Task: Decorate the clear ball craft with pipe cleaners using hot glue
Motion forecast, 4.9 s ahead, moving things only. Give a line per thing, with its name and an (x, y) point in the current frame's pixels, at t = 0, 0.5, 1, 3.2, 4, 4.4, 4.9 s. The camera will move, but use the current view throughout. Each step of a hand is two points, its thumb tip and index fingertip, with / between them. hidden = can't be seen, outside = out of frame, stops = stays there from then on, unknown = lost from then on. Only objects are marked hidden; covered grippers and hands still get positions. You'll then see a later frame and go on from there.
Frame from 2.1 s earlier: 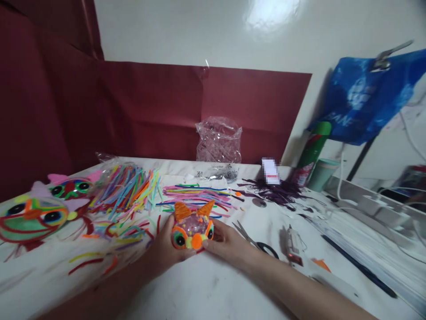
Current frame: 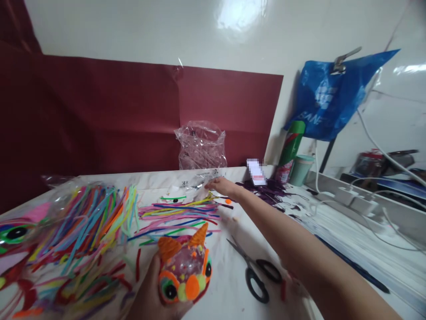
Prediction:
clear ball craft with orange ears: (184, 269) (183, 269) (190, 266) hidden (193, 289) stops
left hand: (190, 289)/(167, 251) (191, 289)/(172, 252) (202, 297)/(181, 248) unknown
right hand: (204, 185)/(203, 185) (202, 184)/(201, 183) (161, 182)/(158, 185) (200, 198)/(199, 194) (197, 216)/(199, 214) (194, 222)/(197, 219) (198, 221)/(197, 218)

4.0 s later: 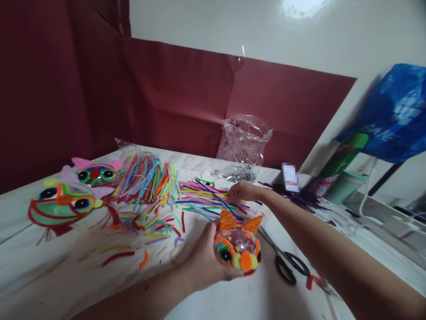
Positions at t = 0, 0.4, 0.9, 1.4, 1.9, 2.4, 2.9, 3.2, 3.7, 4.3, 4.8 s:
dark blue pipe cleaner: (214, 195) (214, 195) (214, 195) (214, 185) (212, 192) (212, 192) (211, 183) (209, 182) (211, 196) (211, 185) (213, 178)
left hand: (253, 274)/(230, 225) (254, 270)/(230, 226) (254, 272)/(230, 227) (253, 277)/(230, 226) (249, 281)/(228, 224) (252, 277)/(229, 226) (248, 284)/(228, 224) (249, 284)/(228, 225) (252, 276)/(229, 226) (252, 278)/(230, 226) (247, 284)/(228, 225)
right hand: (228, 199)/(229, 198) (225, 202)/(227, 202) (228, 203)/(227, 201) (228, 191)/(227, 187) (230, 197)/(229, 194) (229, 198)/(228, 196) (228, 188)/(229, 186) (227, 187)/(227, 185) (225, 200)/(220, 197) (223, 190)/(223, 188) (223, 189)/(224, 186)

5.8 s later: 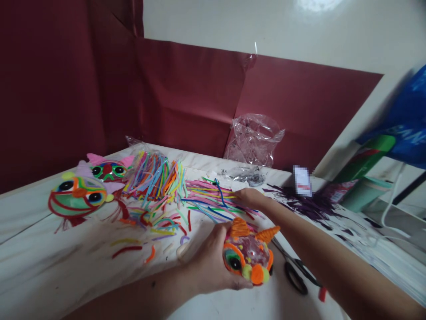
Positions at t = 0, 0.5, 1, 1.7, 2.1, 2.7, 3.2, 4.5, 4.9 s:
clear ball craft with orange ears: (248, 254) (247, 254) (248, 255) (249, 256) (249, 256) (242, 241) (238, 240) (242, 241) (244, 244)
left hand: (255, 290)/(235, 227) (254, 289)/(235, 226) (255, 292)/(236, 227) (254, 292)/(236, 229) (255, 293)/(236, 229) (259, 274)/(239, 228) (246, 266)/(229, 225) (243, 267)/(229, 222) (243, 270)/(230, 224)
right hand: (232, 200)/(229, 196) (232, 192)/(229, 189) (229, 202)/(227, 206) (225, 201)/(229, 203) (236, 199)/(238, 203) (270, 210)/(274, 220) (275, 211)/(279, 229) (269, 227)/(263, 227) (273, 231)/(265, 232)

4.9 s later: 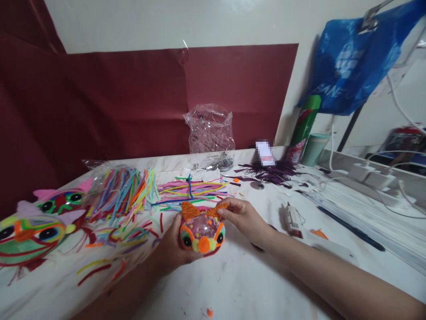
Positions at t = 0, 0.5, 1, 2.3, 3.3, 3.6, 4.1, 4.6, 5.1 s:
clear ball craft with orange ears: (202, 230) (200, 231) (199, 229) (196, 224) (199, 227) (199, 227) (199, 228) (194, 221) (192, 219)
left hand: (204, 254)/(195, 216) (200, 249)/(193, 213) (197, 241)/(192, 211) (199, 244)/(184, 210) (203, 247)/(185, 208) (202, 249)/(186, 208) (202, 250)/(187, 207) (201, 240)/(183, 207) (195, 234)/(185, 211)
right hand: (217, 210)/(217, 213) (214, 243)/(203, 215) (214, 221)/(208, 206) (213, 221)/(204, 217) (212, 223)/(204, 218) (212, 225)/(203, 218) (212, 225)/(203, 218) (210, 225)/(202, 216) (211, 229)/(204, 217)

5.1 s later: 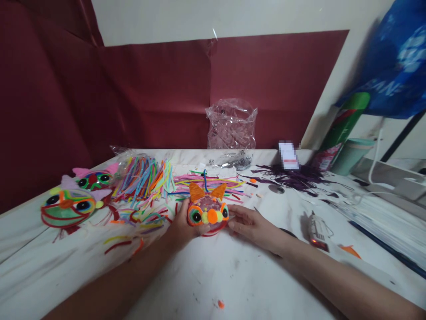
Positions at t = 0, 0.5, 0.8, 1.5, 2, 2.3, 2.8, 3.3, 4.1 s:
clear ball craft with orange ears: (208, 212) (201, 205) (204, 206) (203, 206) (203, 213) stops
white hot glue gun: (317, 232) (317, 232) (317, 232) (359, 233) (238, 238) (235, 243) (240, 246) (238, 248) (237, 250)
left hand: (209, 226)/(201, 202) (209, 215)/(198, 197) (209, 215)/(196, 195) (210, 220)/(191, 192) (205, 225)/(196, 194) (203, 227)/(197, 195) (205, 227)/(201, 197) stops
right hand: (226, 223)/(219, 211) (295, 165)/(287, 164) (334, 233)/(322, 230) (348, 251)/(339, 253) (248, 255)/(241, 258) (243, 252)/(241, 259) (247, 254)/(250, 265) (247, 256)/(248, 266) (251, 261)/(251, 271)

